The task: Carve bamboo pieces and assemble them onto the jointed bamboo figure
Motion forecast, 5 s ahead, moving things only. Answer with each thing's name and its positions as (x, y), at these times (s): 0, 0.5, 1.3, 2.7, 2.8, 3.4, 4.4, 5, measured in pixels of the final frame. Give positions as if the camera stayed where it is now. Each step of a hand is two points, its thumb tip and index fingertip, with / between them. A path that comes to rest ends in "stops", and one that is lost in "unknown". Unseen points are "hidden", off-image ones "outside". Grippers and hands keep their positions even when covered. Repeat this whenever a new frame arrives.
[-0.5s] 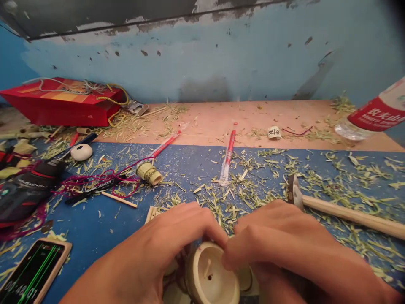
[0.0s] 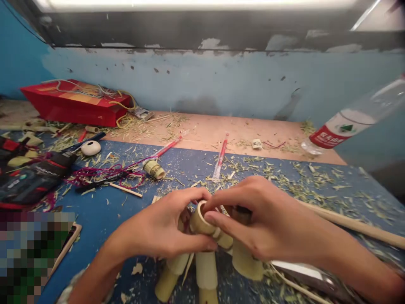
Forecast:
jointed bamboo figure: (204, 245) (202, 249) (204, 245) (200, 248) (202, 246) (201, 244) (195, 230) (194, 230)
bamboo tube with black markings: (246, 249) (244, 215) (244, 220) (248, 222) (250, 222) (253, 218) (201, 284) outside
thin bamboo stick: (188, 267) (188, 267) (188, 267) (188, 267) (188, 267) (188, 267) hidden outside
left hand: (221, 248)/(215, 221) (219, 253)/(224, 221) (218, 256)/(217, 229) (220, 245)/(213, 230) (221, 243)/(213, 228) (220, 244)/(217, 228) (214, 209)/(208, 211) (217, 209)/(213, 205)
right hand: (213, 217)/(224, 233) (226, 211)/(238, 221) (219, 212)/(220, 227) (217, 215)/(232, 215) (218, 214)/(232, 214) (214, 213)/(231, 218) (198, 271)/(200, 267) outside

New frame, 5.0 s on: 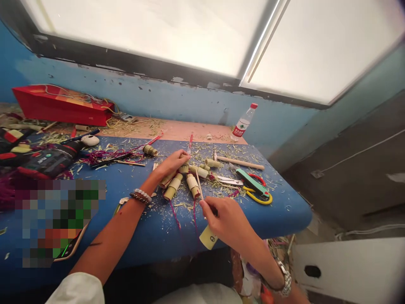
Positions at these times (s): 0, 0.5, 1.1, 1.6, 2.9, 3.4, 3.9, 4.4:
jointed bamboo figure: (182, 175) (191, 174) stops
bamboo tube with black markings: (209, 236) (209, 216) (202, 206) stops
thin bamboo stick: (199, 186) (219, 177) (192, 185) (224, 197) (258, 188) (260, 189) (256, 193) (247, 189)
mint green utility knife: (251, 180) (251, 180) (247, 178) (256, 173) (261, 204) (268, 212) (261, 219) (277, 207)
left hand: (193, 158)/(190, 160) (211, 169)/(206, 176) (198, 196)/(191, 205) (219, 208)/(218, 228) (255, 199)/(243, 211) (252, 199)/(243, 215) (251, 207)/(244, 223) (243, 206)/(238, 223)
right hand: (203, 201)/(208, 219) (214, 190)/(212, 203) (255, 180)/(252, 176) (260, 183)/(257, 175) (268, 206)/(267, 196) (278, 214)/(272, 205) (266, 223)/(260, 204) (279, 209)/(273, 195)

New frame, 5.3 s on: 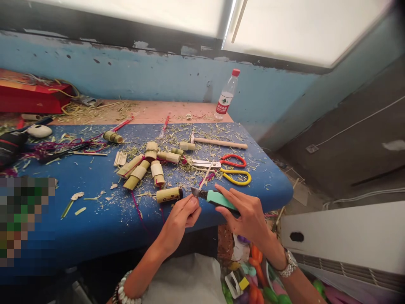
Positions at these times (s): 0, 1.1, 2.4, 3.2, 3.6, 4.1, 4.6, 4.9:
thin bamboo stick: (204, 179) (214, 167) (213, 192) (192, 179) (201, 182) (207, 182) (214, 183) (210, 186)
mint green utility knife: (220, 200) (227, 195) (242, 172) (222, 197) (219, 203) (222, 199) (228, 202) (227, 206)
left hand: (199, 197)/(189, 215) (206, 190)/(203, 207) (201, 201)/(188, 218) (189, 191)/(186, 212) (195, 199)/(186, 218) (202, 198)/(192, 212) (207, 200)/(208, 221) (207, 205)/(201, 227)
right hand: (216, 207)/(215, 187) (224, 201)/(222, 181) (227, 185)/(227, 176) (215, 206)/(214, 206) (215, 210)/(221, 206) (222, 200)/(230, 198) (227, 208)/(228, 206) (224, 212)/(227, 208)

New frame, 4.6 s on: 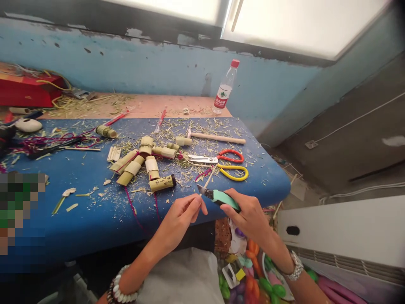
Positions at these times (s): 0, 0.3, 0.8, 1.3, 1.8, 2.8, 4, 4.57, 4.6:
thin bamboo stick: (209, 179) (204, 182) (197, 189) (199, 181) (200, 181) (194, 185) (197, 185) (187, 178) (187, 180)
mint green utility knife: (223, 198) (222, 202) (266, 165) (213, 201) (216, 196) (212, 203) (219, 195) (207, 191) (208, 192)
left hand: (202, 196)/(202, 217) (201, 201)/(194, 223) (192, 203)/(186, 224) (194, 199)/(195, 220) (191, 202)/(190, 219) (191, 204)/(185, 228) (187, 203)/(182, 225) (182, 191)/(180, 207) (183, 191)/(179, 206)
right hand: (221, 204)/(224, 202) (219, 208)/(222, 204) (255, 175)/(256, 174) (209, 208)/(212, 204) (211, 203)/(219, 195) (207, 210)/(210, 203) (217, 205)/(223, 192) (200, 201)/(211, 193) (199, 201)/(210, 193)

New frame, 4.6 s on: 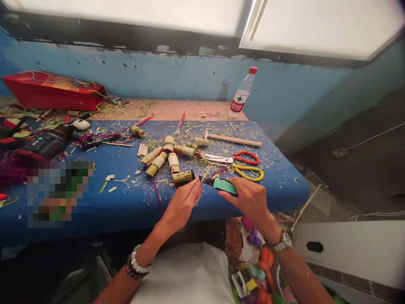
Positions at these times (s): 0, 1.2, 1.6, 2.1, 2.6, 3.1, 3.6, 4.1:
thin bamboo stick: (206, 173) (205, 176) (205, 180) (200, 177) (202, 181) (201, 179) (197, 183) (200, 178)
mint green utility knife: (223, 187) (218, 193) (222, 190) (216, 189) (216, 194) (213, 198) (247, 164) (213, 193)
left hand: (202, 182)/(198, 196) (200, 189)/(194, 206) (197, 192)/(194, 211) (196, 195)/(189, 213) (197, 198)/(190, 217) (192, 197)/(187, 215) (188, 199)/(184, 218) (191, 195)/(192, 211)
right hand: (216, 193)/(225, 188) (213, 200)/(220, 194) (218, 194)/(223, 192) (216, 190)/(223, 188) (211, 200)/(218, 198) (214, 201)/(220, 199) (238, 171)/(244, 171) (208, 199)/(216, 194)

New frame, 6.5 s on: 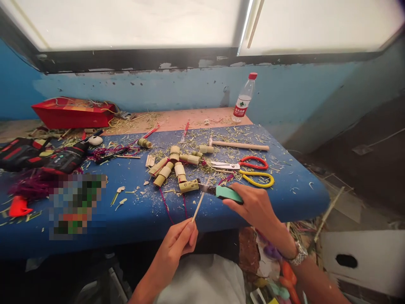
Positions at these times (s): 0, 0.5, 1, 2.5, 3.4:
thin bamboo stick: (201, 199) (197, 204) (200, 189) (199, 176) (208, 205)
mint green utility knife: (227, 194) (227, 194) (238, 172) (214, 198) (229, 212)
left hand: (195, 221)/(188, 245) (190, 216)/(187, 238) (194, 206)/(196, 226) (192, 199)/(193, 217) (192, 220)/(187, 244)
right hand: (221, 203)/(226, 196) (223, 199)/(230, 190) (233, 175)/(226, 178) (209, 204)/(220, 198) (224, 225)/(233, 203)

